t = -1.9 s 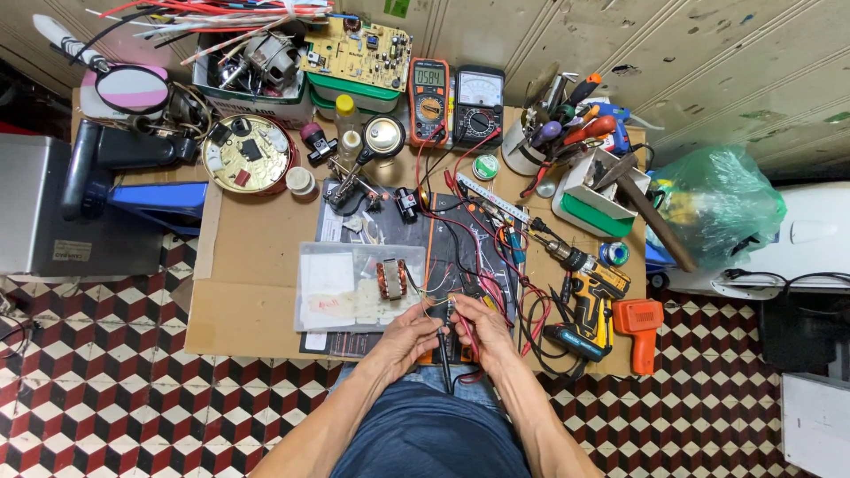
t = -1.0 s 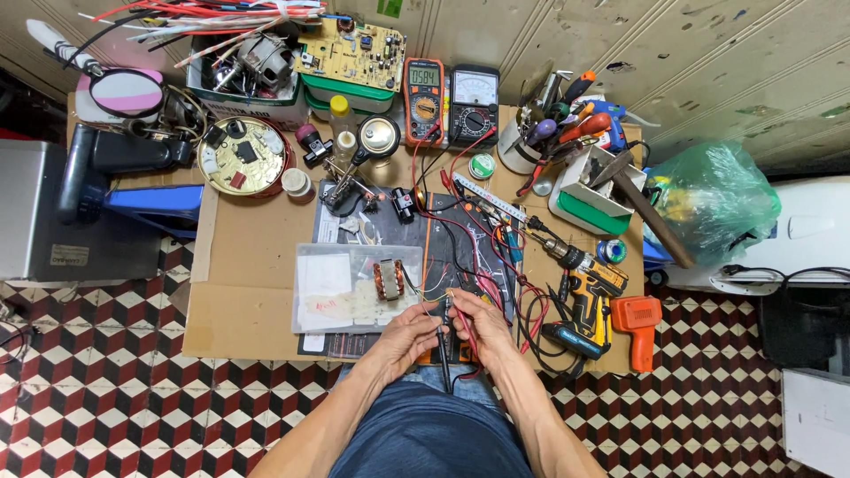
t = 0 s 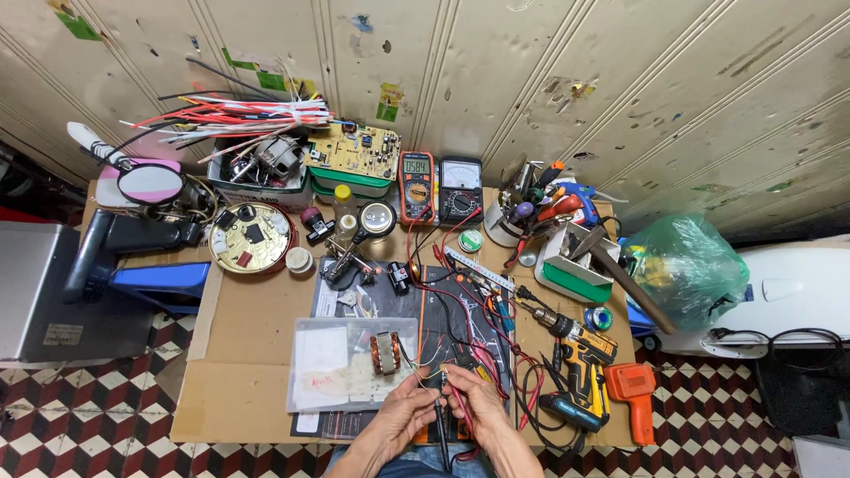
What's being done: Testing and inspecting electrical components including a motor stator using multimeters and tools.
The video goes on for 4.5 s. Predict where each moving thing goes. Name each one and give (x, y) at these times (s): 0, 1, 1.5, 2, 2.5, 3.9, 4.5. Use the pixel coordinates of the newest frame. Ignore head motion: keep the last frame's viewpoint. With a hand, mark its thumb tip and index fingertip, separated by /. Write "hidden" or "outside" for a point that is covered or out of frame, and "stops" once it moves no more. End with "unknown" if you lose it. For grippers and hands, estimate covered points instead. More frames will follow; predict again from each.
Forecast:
red multimeter probe: (461, 401) (462, 419) (458, 418) (459, 383) (459, 382) (458, 379) (462, 375)
right hand: (452, 376)/(445, 367) (453, 392)/(445, 386) (450, 391)/(443, 383) (448, 357)/(442, 349) (449, 356)/(441, 348) (452, 356)/(446, 346) (458, 352)/(450, 345)

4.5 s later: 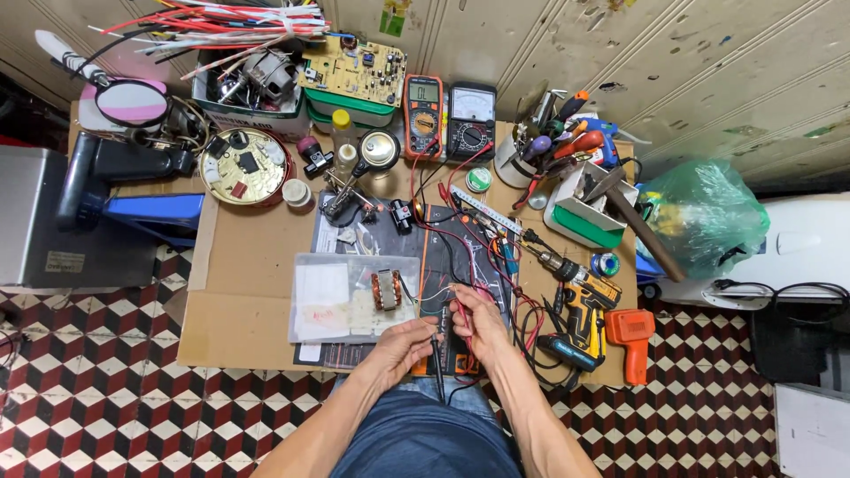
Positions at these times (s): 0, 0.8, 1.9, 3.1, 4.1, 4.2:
red multimeter probe: (464, 316) (465, 317) (465, 316) (470, 319) (470, 280) (461, 278)
right hand: (461, 293)/(453, 286) (464, 295)/(455, 287) (463, 294)/(454, 287) (467, 297)/(457, 289) (457, 263)/(447, 263) (444, 265)/(434, 265)

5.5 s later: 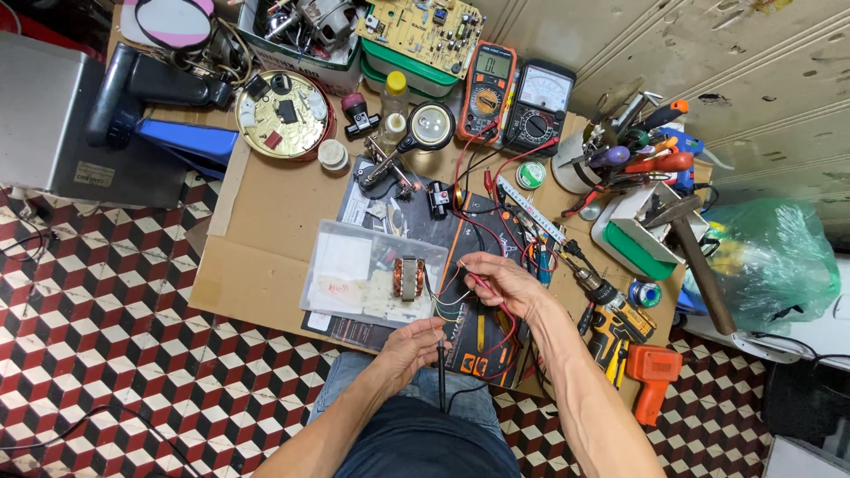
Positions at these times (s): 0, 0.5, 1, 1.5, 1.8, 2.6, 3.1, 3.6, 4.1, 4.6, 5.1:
motor stator with copper windings: (409, 278) (409, 278) (409, 278) (409, 278) (409, 278) (428, 269) (450, 292) (459, 297) (453, 301) (458, 305) (461, 313)
black multimeter probe: (441, 373) (443, 356) (442, 364) (448, 365) (468, 365) (511, 296) hidden hidden hidden hidden hidden
red multimeter probe: (486, 287) (487, 289) (488, 283) (493, 293) (502, 326) hidden hidden hidden hidden hidden hidden
left hand: (439, 332)/(443, 323) (441, 331)/(445, 322) (441, 325)/(446, 315) (442, 327)/(447, 316) (449, 338)/(457, 327) (438, 304)/(414, 253) (453, 373)/(432, 254) (455, 377)/(422, 264) (455, 362)/(443, 279) (465, 375)/(446, 286) (443, 378)/(449, 289)
right hand: (471, 264)/(462, 263) (473, 267)/(467, 267) (477, 262)/(469, 260) (489, 272)/(477, 271) (457, 375)/(470, 356) (506, 321)/(489, 311) (489, 321)/(461, 292) (487, 328)/(467, 304) (485, 324)/(463, 319) (487, 327)/(464, 311) (470, 343)/(464, 290)

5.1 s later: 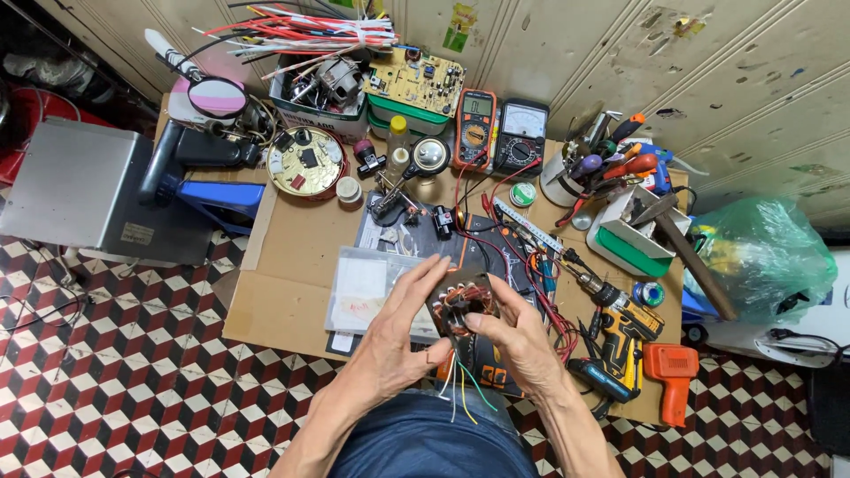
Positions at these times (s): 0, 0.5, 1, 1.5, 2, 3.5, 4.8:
motor stator with copper windings: (464, 305) (469, 302) (470, 309) (452, 292) (477, 302) (488, 346) (471, 317)
left hand: (449, 345)/(447, 263) (473, 338)/(457, 269) (469, 338)/(462, 280) (461, 323)/(428, 273) (469, 334)/(450, 280) (491, 392)/(479, 301) (454, 325)/(461, 320)
right hand: (471, 318)/(463, 279) (483, 329)/(475, 270) (471, 323)/(466, 264) (492, 306)/(462, 257) (508, 323)/(476, 259) (543, 341)/(473, 294) (486, 310)/(473, 288)

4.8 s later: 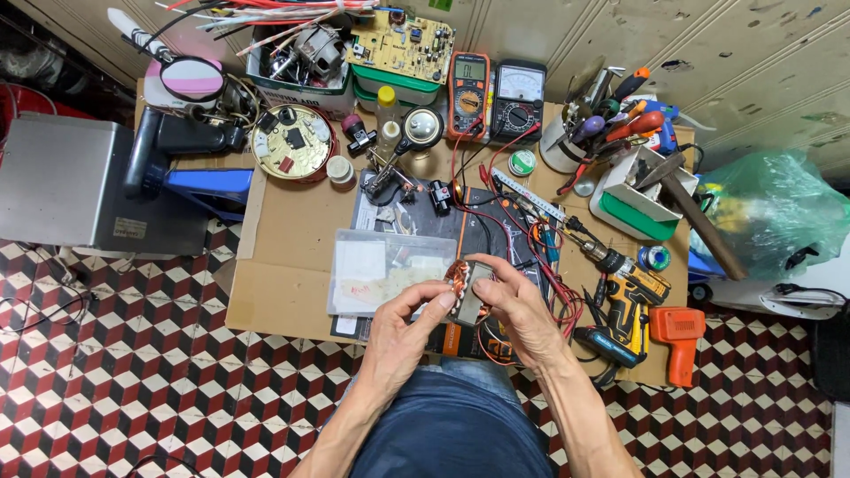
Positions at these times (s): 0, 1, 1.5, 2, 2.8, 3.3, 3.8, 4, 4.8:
motor stator with copper windings: (467, 292) (440, 283) (453, 282) (439, 288) (371, 253) (299, 230) (297, 214) (289, 206) (295, 197)
left hand: (449, 302)/(456, 296) (405, 273)/(432, 265) (421, 267)/(443, 262) (405, 282)/(423, 275) (347, 269)/(355, 267) (296, 236)/(300, 236) (289, 206)/(284, 188) (285, 208)/(278, 189) (395, 198)/(393, 188)
right hand: (480, 285)/(468, 262) (499, 265)/(471, 260) (443, 321)/(464, 246) (450, 324)/(447, 257) (367, 273)/(381, 237) (291, 257)/(328, 222) (401, 350)/(429, 335) (418, 331)/(439, 321) (472, 221)/(483, 196)

